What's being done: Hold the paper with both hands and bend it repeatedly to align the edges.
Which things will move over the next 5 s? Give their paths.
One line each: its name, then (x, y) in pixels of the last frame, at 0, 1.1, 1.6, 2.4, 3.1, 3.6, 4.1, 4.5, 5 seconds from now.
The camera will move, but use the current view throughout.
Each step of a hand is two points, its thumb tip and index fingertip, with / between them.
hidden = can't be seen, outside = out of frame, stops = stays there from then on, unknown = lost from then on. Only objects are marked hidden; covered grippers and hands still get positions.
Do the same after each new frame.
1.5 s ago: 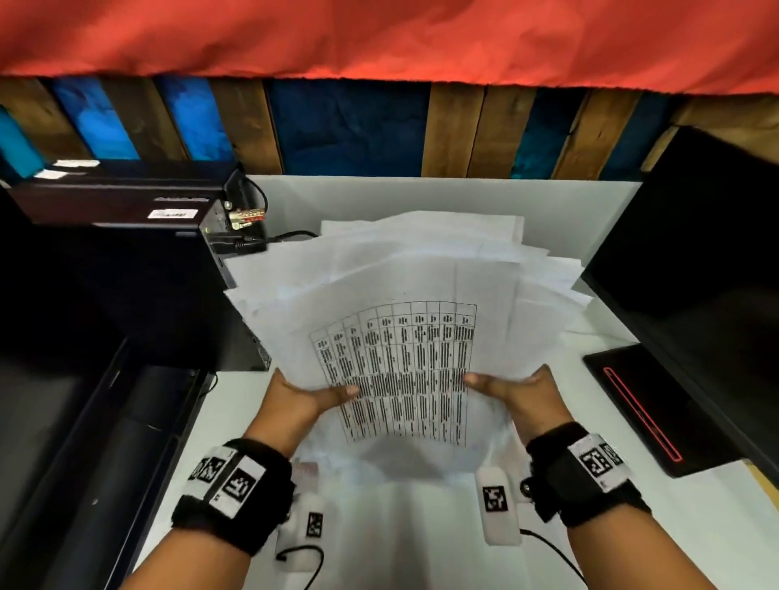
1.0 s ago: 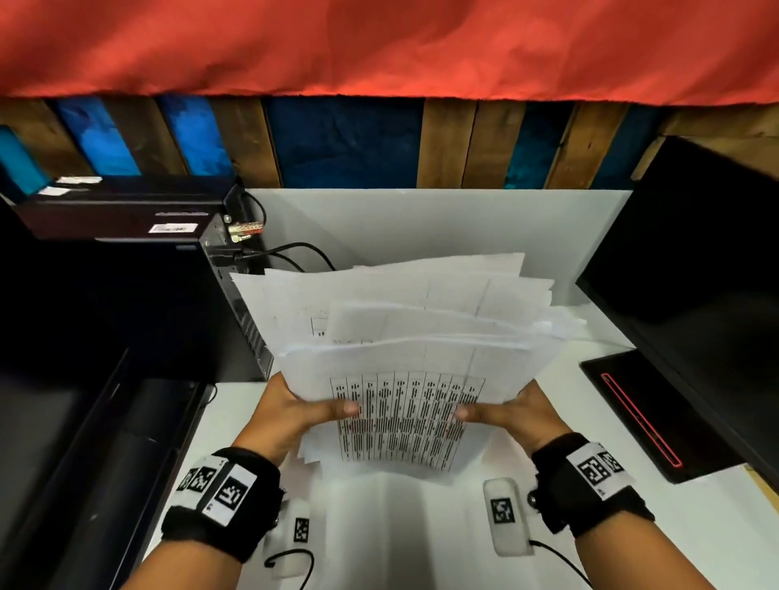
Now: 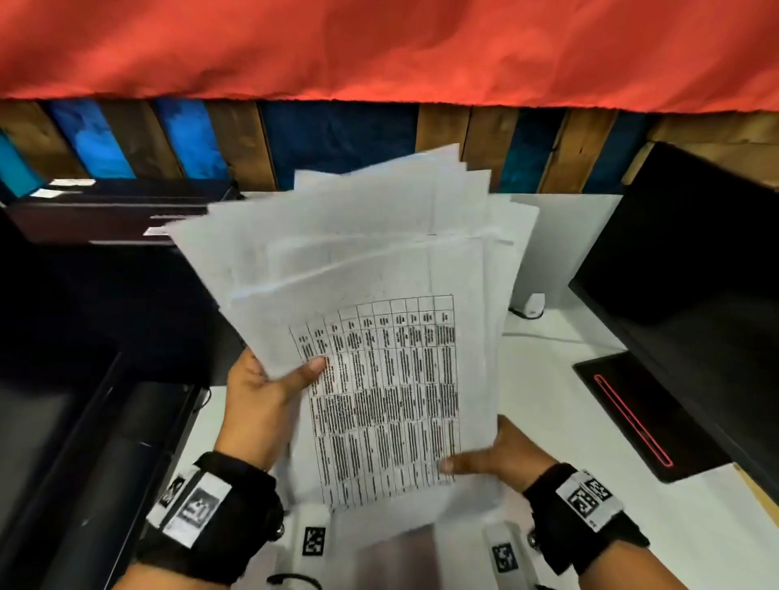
stack of printed white paper: (377, 347) (402, 380) (405, 385) (400, 395) (401, 405) (403, 405) (400, 412) stops
left hand: (329, 363)/(323, 330) (355, 344)/(302, 305) (356, 316)/(291, 301) (332, 335)/(275, 320) (324, 319)/(290, 321) (339, 308)/(310, 313) (350, 304)/(338, 317) (368, 303)/(352, 317) (301, 325)/(296, 317)
right hand: (438, 469)/(438, 426) (454, 365)/(526, 304) (459, 374)/(483, 339) (468, 374)/(500, 325) (460, 370)/(493, 330) (447, 366)/(512, 295) (437, 368)/(453, 322) (440, 369)/(448, 341) (461, 376)/(493, 326)

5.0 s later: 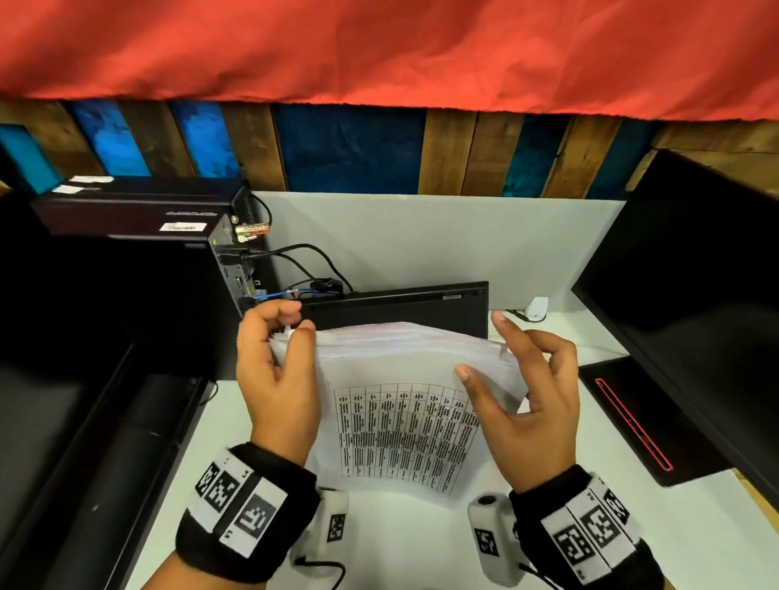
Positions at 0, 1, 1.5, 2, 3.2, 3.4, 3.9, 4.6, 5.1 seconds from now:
stack of printed white paper: (402, 408) (404, 417) (404, 424) (408, 422) (404, 392) (405, 391) (404, 394) stops
left hand: (309, 318)/(305, 310) (324, 328)/(313, 330) (335, 325)/(309, 324) (353, 378)/(325, 323) (358, 338)/(320, 321) (349, 314)/(327, 320) (329, 317)/(326, 327) (344, 321)/(327, 327) (322, 321)/(314, 321)
right hand: (462, 371)/(494, 322) (459, 387)/(485, 346) (459, 389)/(472, 359) (456, 398)/(526, 333) (452, 370)/(504, 315) (446, 374)/(473, 333) (455, 375)/(486, 332) (453, 369)/(468, 335) (497, 332)/(517, 331)

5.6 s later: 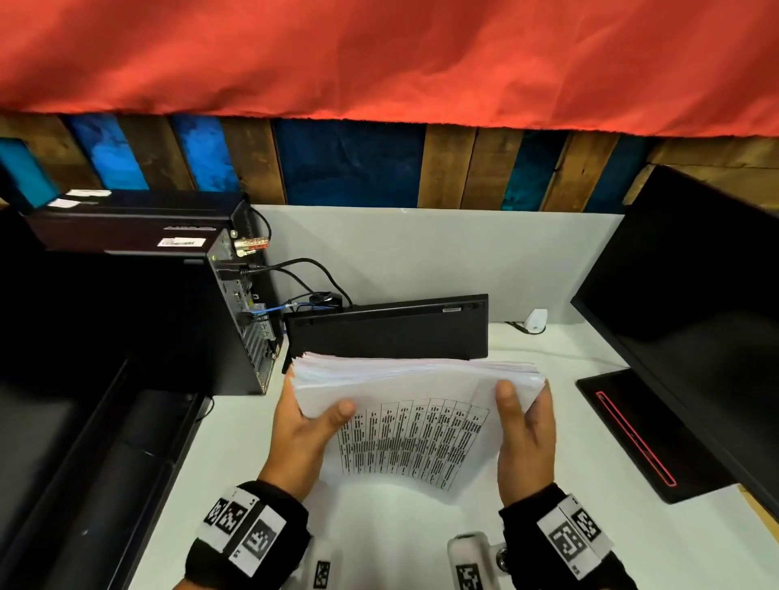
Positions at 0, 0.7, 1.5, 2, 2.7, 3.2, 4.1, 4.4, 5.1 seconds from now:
stack of printed white paper: (411, 422) (419, 407) (416, 402) (405, 410) (400, 402) (400, 401) (412, 398) (410, 403) (403, 404)
left hand: (362, 405)/(339, 361) (393, 422)/(347, 358) (367, 383)/(327, 339) (358, 379)/(349, 338) (364, 367)/(347, 336) (356, 362)/(310, 312) (351, 417)/(351, 379) (358, 404)/(354, 364) (360, 368)/(354, 330)
right hand: (501, 383)/(497, 366) (455, 429)/(467, 368) (452, 392)/(503, 342) (445, 390)/(469, 347) (432, 391)/(465, 345) (432, 385)/(470, 340) (442, 413)/(456, 390) (447, 398)/(460, 369) (448, 374)/(463, 340)

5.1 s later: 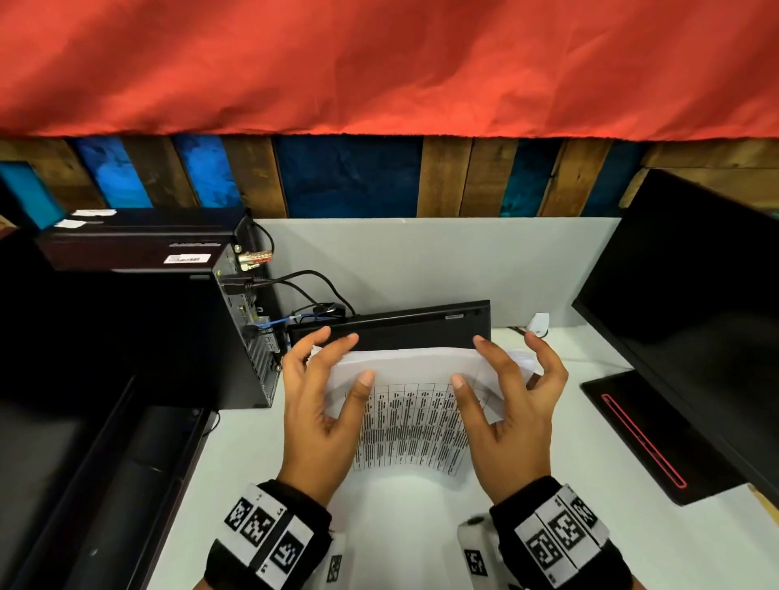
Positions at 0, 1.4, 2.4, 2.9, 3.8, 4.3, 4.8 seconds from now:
stack of printed white paper: (411, 412) (409, 411) (415, 402) (414, 398) (414, 386) (415, 392) (416, 408)
left hand: (367, 378)/(360, 340) (351, 436)/(342, 402) (368, 372)/(347, 335) (364, 386)/(316, 335) (362, 407)/(355, 369) (360, 408)/(341, 362) (366, 391)/(363, 337)
right hand: (455, 381)/(468, 347) (441, 434)/(451, 411) (461, 371)/(486, 339) (458, 373)/(520, 325) (462, 391)/(478, 353) (467, 390)/(485, 364) (467, 378)/(494, 341)

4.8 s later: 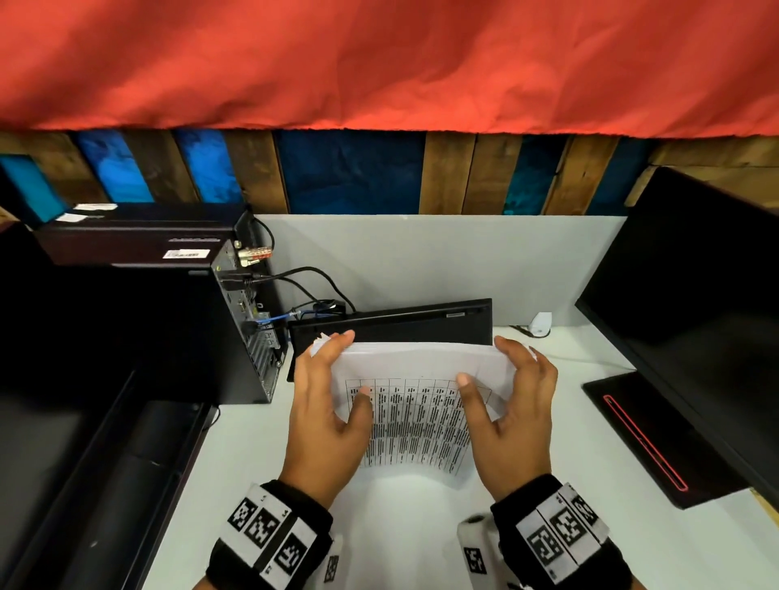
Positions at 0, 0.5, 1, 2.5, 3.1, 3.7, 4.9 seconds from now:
stack of printed white paper: (413, 408) (412, 405) (413, 403) (414, 392) (408, 404) (410, 407) (406, 399)
left hand: (363, 389)/(360, 335) (375, 385)/(369, 338) (366, 392)/(316, 329) (351, 409)/(341, 372) (359, 392)/(309, 332) (361, 412)/(336, 365) (361, 427)/(329, 392)
right hand: (465, 378)/(493, 341) (448, 380)/(463, 336) (455, 374)/(502, 332) (459, 405)/(476, 374) (460, 384)/(513, 331) (455, 392)/(497, 349) (438, 431)/(450, 397)

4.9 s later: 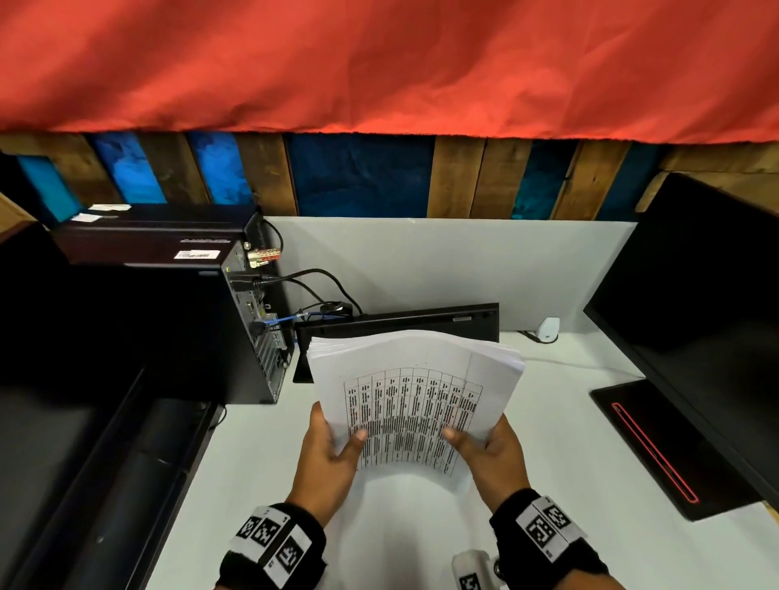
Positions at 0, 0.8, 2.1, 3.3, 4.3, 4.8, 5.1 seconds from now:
stack of printed white paper: (411, 403) (413, 397) (413, 412) (391, 423) (397, 443) (402, 459) (401, 455)
left hand: (367, 430)/(335, 394) (371, 413)/(349, 383) (368, 384)/(362, 361) (327, 435)/(303, 410) (319, 467)/(317, 444) (329, 464)/(321, 442) (330, 466)/(320, 435)
right hand: (443, 435)/(456, 402) (445, 410)/(478, 382) (503, 389)/(481, 381) (467, 439)/(495, 400) (465, 452)/(477, 429) (478, 466)/(489, 443) (475, 466)/(487, 438)

